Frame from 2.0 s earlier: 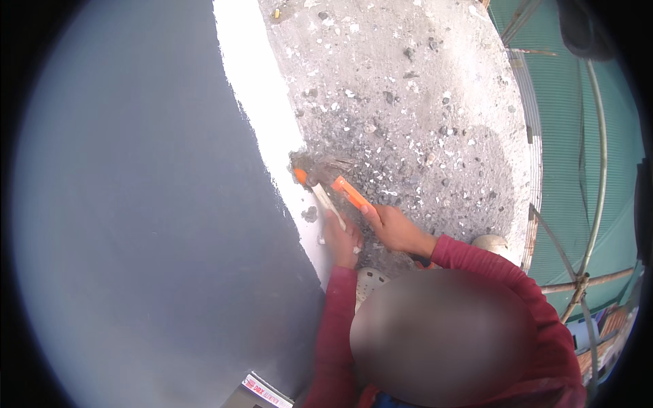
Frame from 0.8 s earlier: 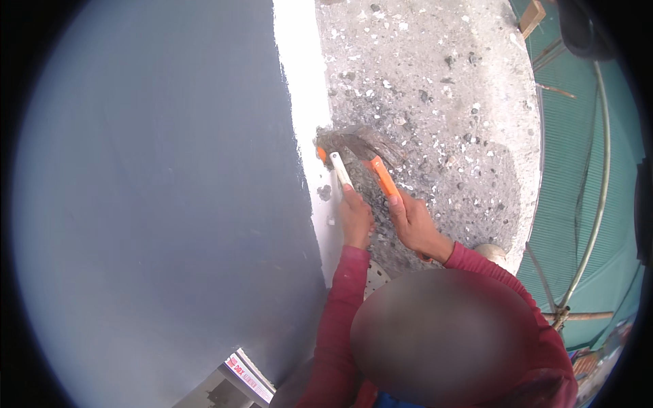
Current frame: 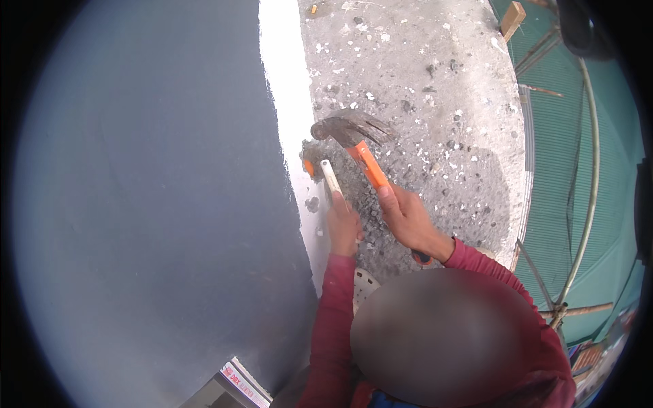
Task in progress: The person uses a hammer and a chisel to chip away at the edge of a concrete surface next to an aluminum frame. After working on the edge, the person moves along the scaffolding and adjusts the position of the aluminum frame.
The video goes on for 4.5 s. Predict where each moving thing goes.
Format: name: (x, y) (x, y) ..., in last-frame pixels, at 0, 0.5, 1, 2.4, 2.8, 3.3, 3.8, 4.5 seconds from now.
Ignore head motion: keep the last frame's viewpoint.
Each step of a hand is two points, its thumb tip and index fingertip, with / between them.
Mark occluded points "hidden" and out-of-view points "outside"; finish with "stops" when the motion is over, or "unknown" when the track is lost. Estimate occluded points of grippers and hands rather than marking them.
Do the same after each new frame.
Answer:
claw hammer with orange and blue handle: (379, 182) (369, 188) (396, 177) (375, 195) (391, 181) (405, 178) (399, 175) (394, 179)
left hand: (333, 194)/(352, 213) (334, 193)/(352, 211) (337, 191)/(352, 211) (339, 188)/(356, 211) (338, 186)/(356, 206) (341, 183)/(351, 203) (334, 185)/(349, 201) (340, 190)/(356, 204)
right hand: (383, 190)/(382, 207) (373, 193)/(378, 209) (391, 187)/(384, 207) (375, 192)/(383, 213) (394, 183)/(388, 214) (403, 182)/(395, 207) (402, 176)/(395, 206) (397, 180)/(396, 208)

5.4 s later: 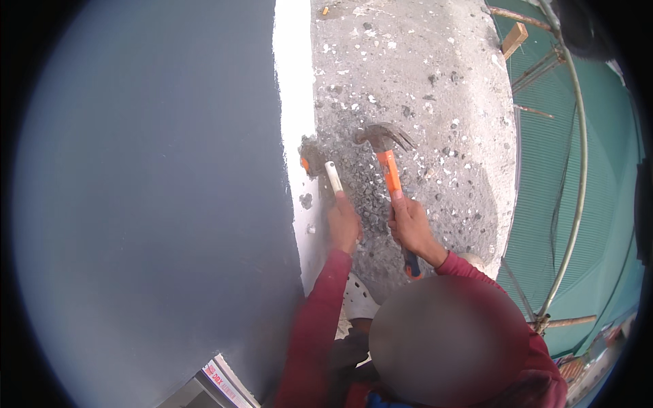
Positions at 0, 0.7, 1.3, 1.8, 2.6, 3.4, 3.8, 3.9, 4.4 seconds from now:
claw hammer with orange and blue handle: (395, 189) (359, 185) (364, 180) (352, 184) (370, 189) (361, 196) (347, 197) (352, 189) (350, 186)
white-handled chisel tool: (338, 187) (321, 171) (327, 172) (317, 177) (326, 185) (313, 176) (315, 178) (314, 174) (313, 172)
left hand: (335, 191)/(351, 211) (317, 175)/(336, 192) (321, 176)/(340, 195) (312, 178)/(332, 192) (330, 191)/(341, 209) (315, 181)/(330, 194) (317, 179)/(331, 190) (317, 178)/(331, 190) (316, 179)/(332, 196)
right hand: (396, 191)/(394, 218) (362, 185)/(353, 206) (368, 179)/(363, 208) (354, 187)/(351, 205) (373, 187)/(361, 214) (365, 193)/(345, 203) (358, 197)/(340, 209) (360, 194)/(342, 207) (358, 191)/(341, 206)

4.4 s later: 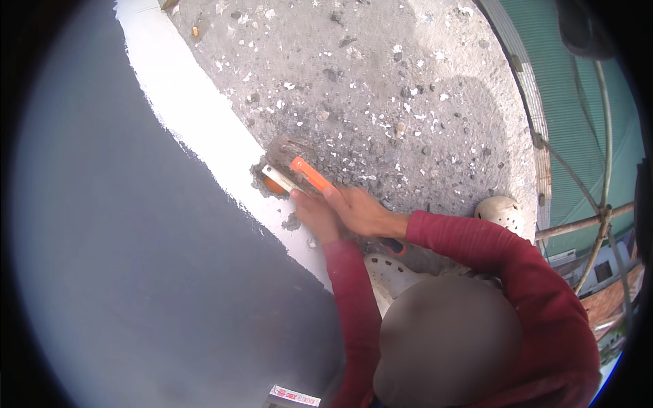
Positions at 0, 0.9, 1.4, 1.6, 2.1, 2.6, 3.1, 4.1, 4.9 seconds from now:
claw hammer with orange and blue handle: (323, 186) (358, 170) (368, 181) (375, 178) (387, 168) (396, 157) (316, 85) (336, 93) (336, 93)
white-handled chisel tool: (288, 186) (303, 186) (298, 182) (322, 204) (287, 189) (314, 175) (376, 227) (365, 234) (348, 239)
left hand: (293, 192)/(320, 195) (302, 195)/(324, 194) (304, 193)/(330, 197) (314, 204)/(338, 214) (294, 196)/(320, 205) (325, 190)/(346, 197) (379, 237)/(392, 244) (368, 245)/(385, 250) (352, 249)/(370, 246)
right hand: (330, 193)/(329, 207) (361, 173)/(366, 202) (373, 184)/(378, 204) (379, 183)/(387, 206) (391, 177)/(402, 202) (395, 174)/(410, 179) (331, 131)/(313, 112) (300, 182)/(298, 179) (303, 187)/(298, 182)

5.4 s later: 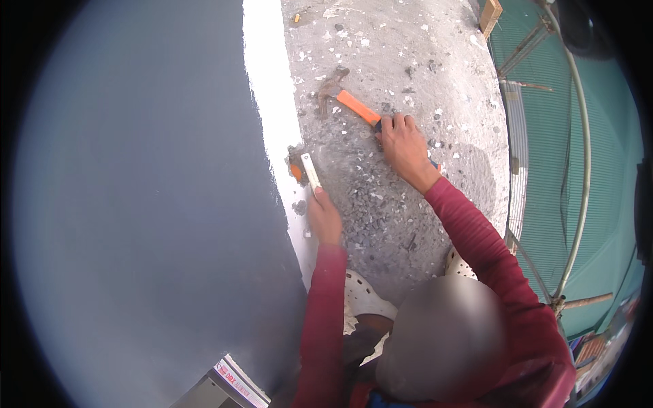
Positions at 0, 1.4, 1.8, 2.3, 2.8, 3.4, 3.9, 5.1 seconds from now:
claw hammer with orange and blue handle: (377, 122) (350, 187) (354, 188) (342, 192) (348, 188) (341, 183) (383, 171) (389, 172)
white-handled chisel tool: (313, 180) (319, 176) (311, 176) (313, 177) (311, 175) (309, 174) (331, 166) (321, 192)
left hand: (318, 191)/(325, 196) (320, 185)/(326, 197) (313, 185)/(328, 192) (315, 182)/(327, 193) (314, 180)/(327, 193) (312, 178)/(325, 191) (324, 169)/(345, 171) (325, 198)/(339, 213)
right hand: (382, 134)/(388, 121) (349, 187)/(354, 206) (354, 197)/(355, 209) (344, 195)/(348, 208) (346, 188)/(350, 203) (342, 184)/(346, 198) (384, 168)/(380, 198) (389, 174)/(390, 196)

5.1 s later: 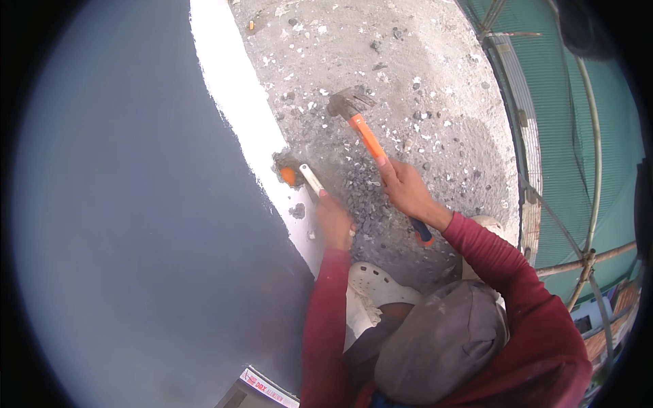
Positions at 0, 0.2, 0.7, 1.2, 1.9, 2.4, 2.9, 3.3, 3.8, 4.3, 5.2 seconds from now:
claw hammer with orange and blue handle: (379, 156) (366, 139) (341, 109) (341, 109) (341, 109) (341, 109) (341, 109) (341, 109) (341, 109) (341, 109) (344, 128)
white-handled chisel tool: (318, 190) (360, 214) (345, 250) (364, 246) (362, 193) (313, 152) (308, 155) (311, 154) (344, 181) (318, 178) (299, 183)
left hand: (324, 195)/(341, 207) (364, 225)/(372, 234) (349, 254)/(361, 261) (366, 253)/(375, 259) (351, 207)/(341, 190) (336, 196)/(315, 189) (334, 197)/(318, 190) (336, 193)/(323, 185) (327, 206)/(317, 199) (321, 199)/(306, 192) (310, 197)/(306, 196)
right hand: (378, 159)/(387, 180) (366, 151)/(378, 151) (298, 185)/(298, 184) (316, 190)/(319, 190) (364, 196)/(361, 184) (318, 156)/(321, 150) (314, 158)/(318, 152) (321, 159)/(325, 154) (354, 190)/(360, 181) (331, 193)/(337, 184) (352, 139)/(367, 153)

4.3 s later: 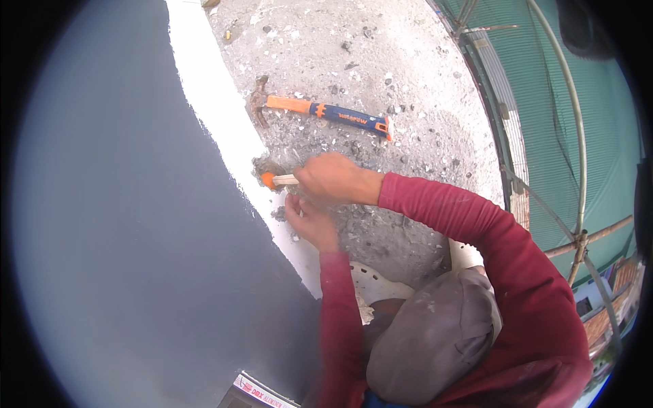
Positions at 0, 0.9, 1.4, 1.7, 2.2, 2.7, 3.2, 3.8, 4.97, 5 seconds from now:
claw hammer with orange and blue handle: (317, 110) (320, 128) (349, 184) (343, 183) (327, 195) (328, 198) (335, 197) (342, 181) (348, 189) (346, 188)
white-handled chisel tool: (298, 180) (281, 187) (306, 213) (285, 207) (292, 202) (293, 208) (300, 208) stops
left hand: (303, 201)/(288, 196) (292, 200)/(288, 199) (315, 219)/(311, 222) (293, 214)/(299, 219) (301, 206)/(306, 212) (299, 206)/(305, 210) (304, 205)/(309, 208) stops
right hand: (311, 193)/(316, 184) (328, 138)/(344, 151) (356, 186)/(358, 213) (351, 185)/(353, 213) (333, 193)/(337, 227) (341, 197)/(348, 229) (345, 197)/(350, 232) (351, 187)/(353, 223) stops

